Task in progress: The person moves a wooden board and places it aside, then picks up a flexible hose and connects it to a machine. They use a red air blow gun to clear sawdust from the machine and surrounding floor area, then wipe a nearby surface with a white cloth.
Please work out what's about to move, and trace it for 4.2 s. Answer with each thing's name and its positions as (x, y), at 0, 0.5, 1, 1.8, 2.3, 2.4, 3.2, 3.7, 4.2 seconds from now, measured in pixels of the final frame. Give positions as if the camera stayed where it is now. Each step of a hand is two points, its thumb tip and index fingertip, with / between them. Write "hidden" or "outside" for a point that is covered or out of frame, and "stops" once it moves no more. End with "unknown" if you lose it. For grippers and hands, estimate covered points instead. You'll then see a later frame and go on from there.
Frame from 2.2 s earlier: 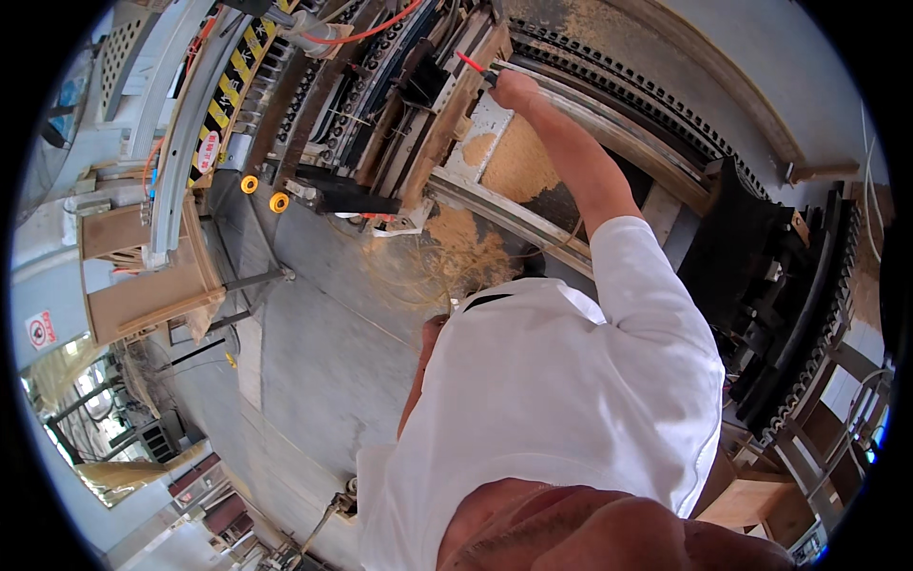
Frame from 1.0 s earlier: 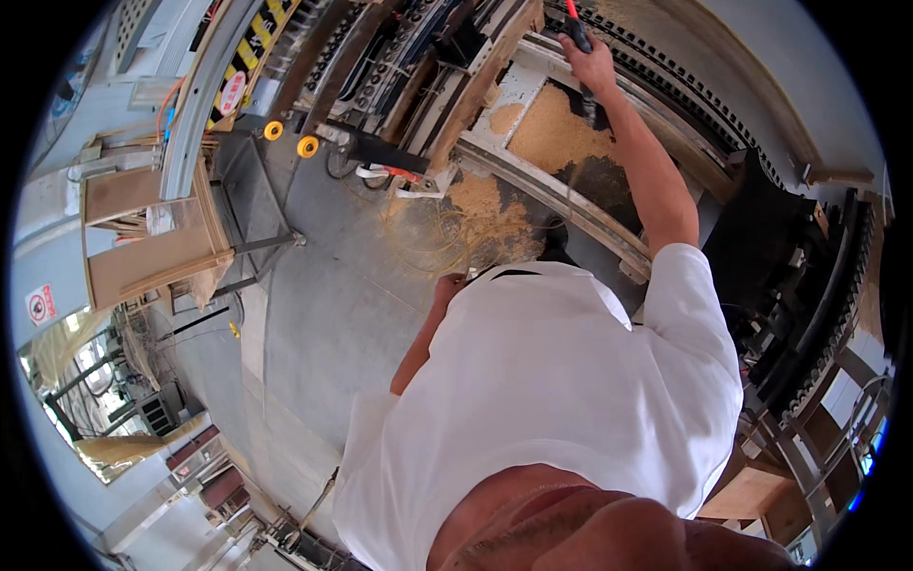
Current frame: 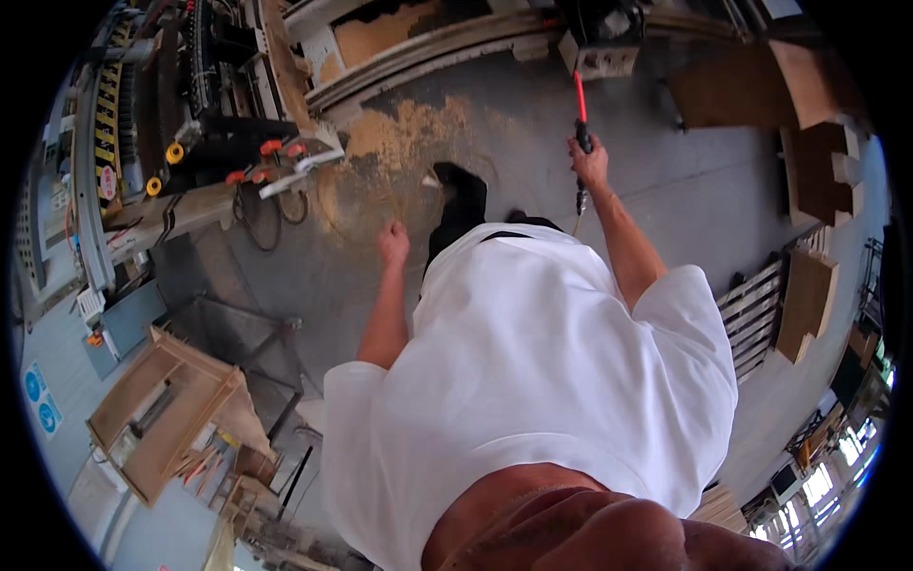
air blow gun with red nozzle: (583, 136) (659, 327) (641, 451) (618, 450) (565, 503) (565, 494) (560, 463) (463, 507) (463, 465)
thin yellow air hose: (374, 200) (431, 309) (438, 330) (530, 456) (492, 432) (495, 447) (479, 449) (469, 477) (463, 486)
left hand: (399, 224)/(397, 221) (361, 289)/(359, 276) (439, 403)/(438, 400) (488, 459)/(484, 456) (471, 484)/(468, 479) (474, 485)/(471, 481) (466, 498)/(463, 496) (483, 514)/(483, 514) (483, 511)/(482, 508)
right hand: (571, 139)/(580, 141) (653, 318)/(649, 321) (644, 443)/(641, 444) (617, 450)/(613, 447) (564, 497)/(563, 500) (567, 488)/(564, 491) (553, 465)/(555, 464) (471, 508)/(470, 504) (468, 467)/(471, 463)

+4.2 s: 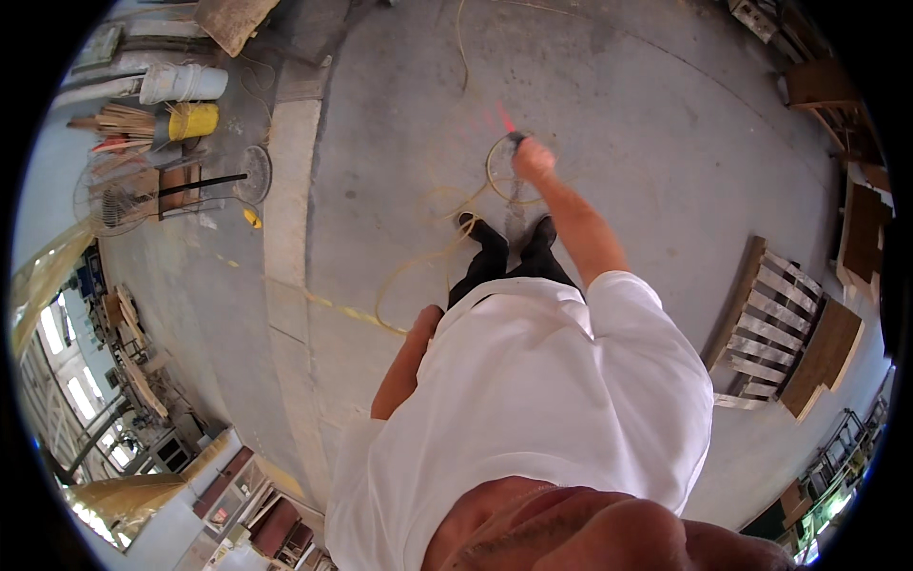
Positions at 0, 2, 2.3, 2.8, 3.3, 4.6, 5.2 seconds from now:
air blow gun with red nozzle: (515, 138) (517, 124) (290, 210) (323, 109) (369, 35) outside outside
thin yellow air hose: (468, 207) (489, 178) (483, 166) (405, 192) (398, 132) (438, 38) (438, 38)
left hand: (445, 317)/(443, 314) (438, 254)/(435, 257) (385, 253)/(382, 257) (328, 277)/(332, 278) (310, 208)/(315, 213) (319, 28)/(321, 33) outside
right hand: (522, 147)/(528, 145) (523, 135)/(527, 134) (307, 217)/(305, 210) (323, 118)/(331, 116) (366, 43)/(373, 46) outside outside

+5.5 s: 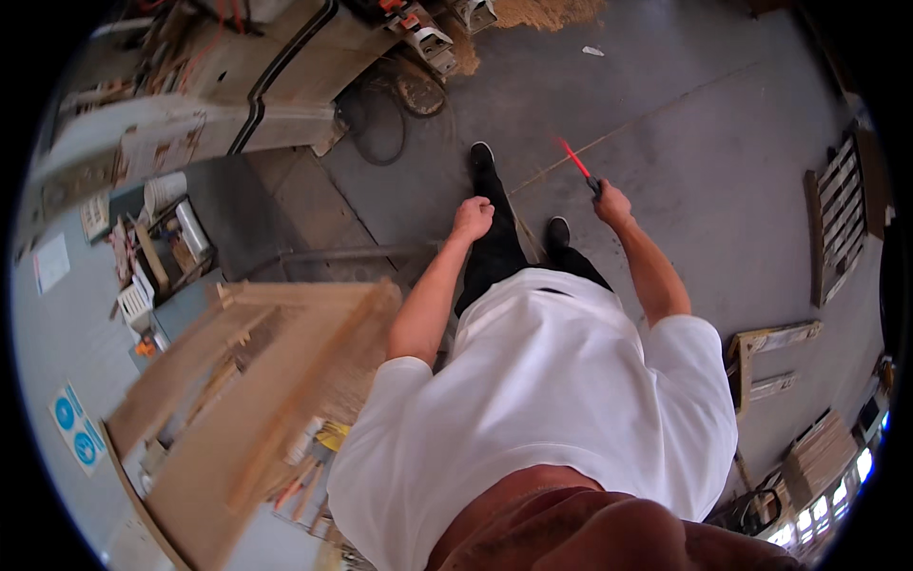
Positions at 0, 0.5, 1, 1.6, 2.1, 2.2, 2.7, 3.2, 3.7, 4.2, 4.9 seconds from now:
air blow gun with red nozzle: (592, 183) (580, 250) (586, 220) (593, 177) (602, 155) (612, 167) (610, 219) (619, 240) (641, 254) (645, 206) (582, 287)
white foot pedal with black cable: (438, 61) (438, 61) (442, 65) (477, 101) (504, 97) (504, 99) (493, 128) (512, 160) (550, 166) (438, 401) (385, 415)
left hand: (489, 207)/(486, 203) (446, 87)/(449, 96) (434, 73)/(433, 73) (492, 120)/(486, 117) (497, 125)/(497, 113) (497, 115)/(492, 104) (473, 128)/(468, 118) (525, 184)/(514, 171) (553, 196)/(543, 182) (433, 441)/(416, 424) (383, 443)/(384, 439)
right hand: (598, 196)/(601, 187) (577, 257)/(585, 252) (584, 248)/(590, 247) (593, 184)/(595, 173) (604, 170)/(606, 154) (611, 182)/(614, 167) (613, 234)/(612, 214) (624, 251)/(621, 231) (642, 267)/(638, 248) (648, 221)/(649, 211) (584, 303)/(590, 291)

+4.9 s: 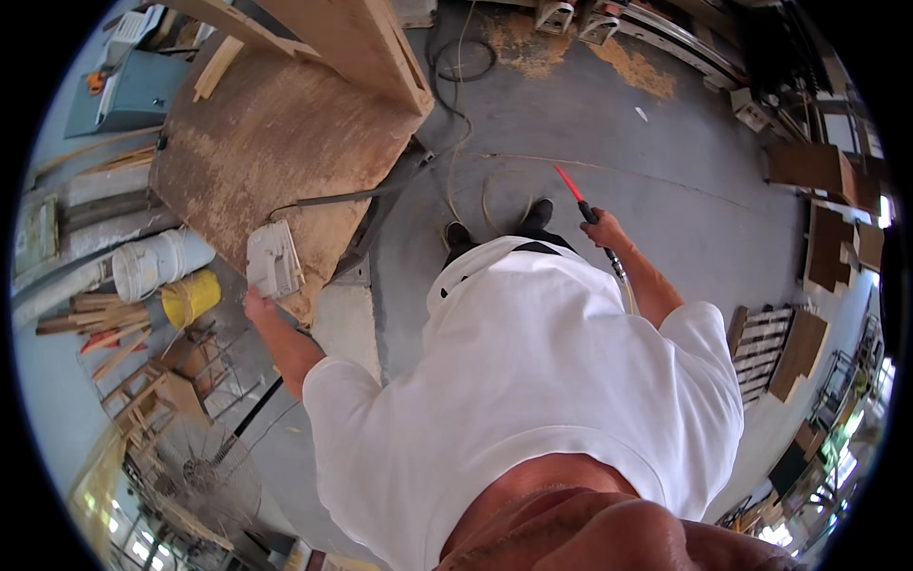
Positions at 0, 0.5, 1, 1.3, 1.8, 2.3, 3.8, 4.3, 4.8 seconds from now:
air blow gun with red nozzle: (586, 211) (587, 213) (609, 230) (614, 224) (559, 235) (570, 209) (564, 266) (546, 277) (465, 279)
left hand: (251, 287)/(253, 285) (257, 279)/(243, 303) (377, 203)/(357, 183) (402, 206)/(402, 178) (315, 224)/(297, 217) (252, 279)/(255, 303) (258, 275)/(265, 277) (251, 268)/(255, 263) (253, 285)/(256, 273)
right hand: (583, 224)/(588, 221) (585, 229)/(591, 223) (603, 239)/(607, 235) (609, 232)/(614, 229) (554, 247)/(560, 236) (564, 222)/(571, 210) (561, 276)/(565, 264) (547, 289)/(553, 279) (477, 293)/(475, 282)

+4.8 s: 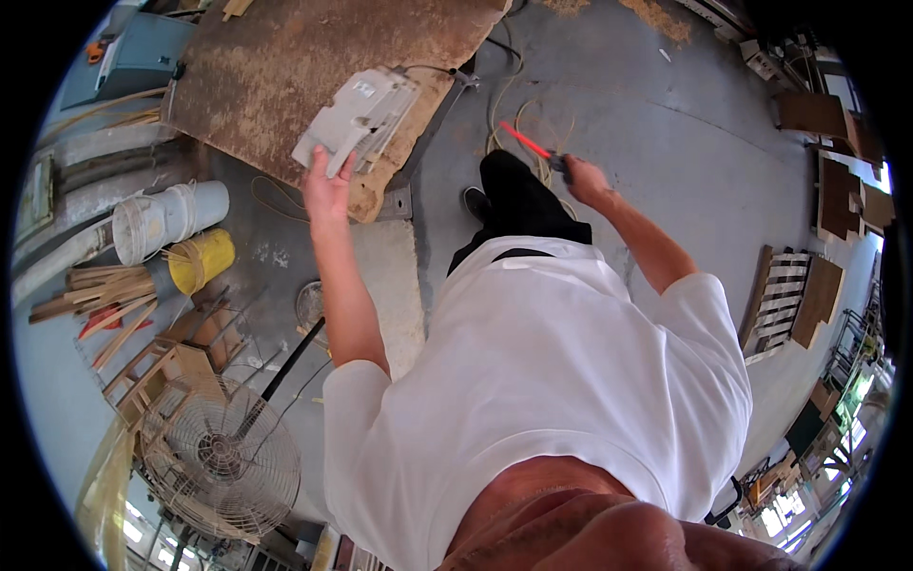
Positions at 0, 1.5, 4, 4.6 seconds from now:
air blow gun with red nozzle: (558, 163) (431, 79) hidden hidden
white foot pedal with black cable: (358, 121) (346, 123) (276, 91) (291, 76)
left hand: (319, 149)/(322, 140) (309, 111)/(292, 100) (305, 96)/(303, 63) (623, 192)/(626, 158)
right hand: (572, 176)/(568, 166) (430, 86)/(444, 68) unknown

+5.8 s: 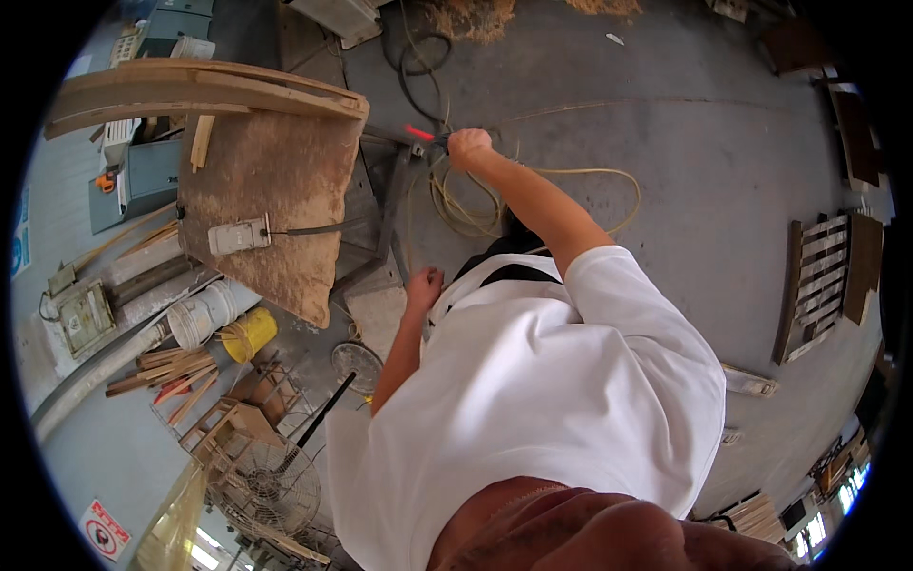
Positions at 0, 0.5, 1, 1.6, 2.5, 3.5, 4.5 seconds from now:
air blow gun with red nozzle: (441, 141) (508, 128) (604, 147) (676, 194) (763, 206) (793, 173) (844, 145)
thin yellow air hose: (471, 200) (484, 180) (501, 174) (570, 178) (525, 166) (701, 167) (783, 82)
left hand: (443, 271)/(437, 269) (461, 257)/(460, 260) (481, 219)/(477, 222) (577, 188)/(568, 190) (655, 178)/(645, 178) (705, 174)/(696, 170) (765, 88)/(759, 91)
right hand: (460, 151)/(463, 145) (525, 132)/(527, 131) (617, 166)/(618, 164) (684, 205)/(683, 206) (756, 200)/(755, 215) (795, 159)/(791, 165) (845, 132)/(842, 134)

